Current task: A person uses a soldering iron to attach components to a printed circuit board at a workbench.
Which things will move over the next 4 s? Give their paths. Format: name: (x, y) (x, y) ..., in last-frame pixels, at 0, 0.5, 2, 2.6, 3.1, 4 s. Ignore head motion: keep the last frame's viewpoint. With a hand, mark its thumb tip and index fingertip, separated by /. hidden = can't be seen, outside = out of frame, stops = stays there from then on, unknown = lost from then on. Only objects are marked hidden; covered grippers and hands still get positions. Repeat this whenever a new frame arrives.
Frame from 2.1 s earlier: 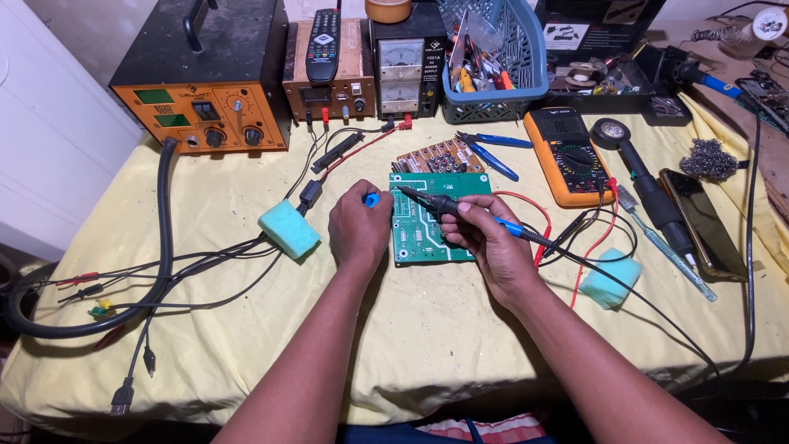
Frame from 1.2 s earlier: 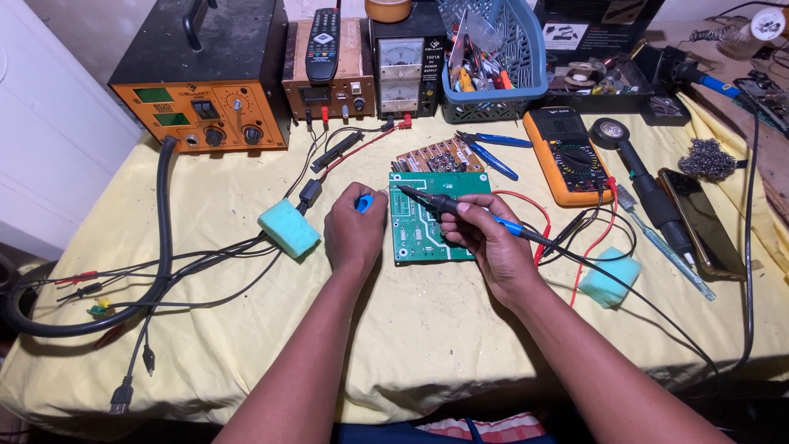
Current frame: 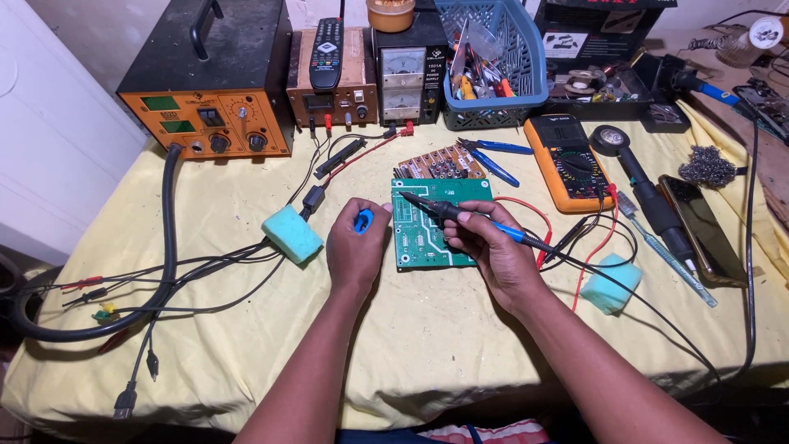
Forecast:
blue solder wire spool: (364, 221) (361, 222) (359, 222) (360, 222) (361, 223) (348, 214)
left hand: (387, 206)/(383, 217) (384, 209)/(385, 215) (378, 212)/(379, 214) (380, 214)/(381, 216) (383, 215)/(382, 217) (368, 200)/(375, 204)

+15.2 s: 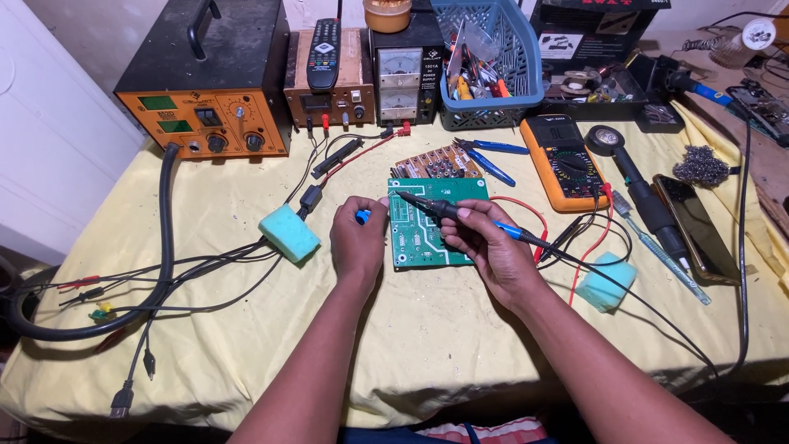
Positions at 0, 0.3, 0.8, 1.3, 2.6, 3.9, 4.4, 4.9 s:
black and blue soldering iron: (472, 218) (472, 217) (480, 212) (497, 210) (521, 217) (475, 219) stops
blue solder wire spool: (362, 216) (363, 214) (364, 222) (371, 228) (366, 198) (361, 213) stops
green printed circuit board: (435, 222) (435, 222) (435, 222) (438, 223) (434, 186) stops
left hand: (381, 203)/(380, 213) (380, 200)/(381, 211) (386, 220)/(381, 220) (399, 239)/(395, 228) (389, 197)/(388, 184) (380, 203)/(382, 210) stops
right hand: (461, 213)/(460, 203) (462, 212)/(460, 203) (470, 207)/(468, 196) (488, 203)/(482, 190) (513, 210)/(505, 197) (463, 213)/(461, 198) (458, 215)/(456, 199) (455, 216)/(455, 200)

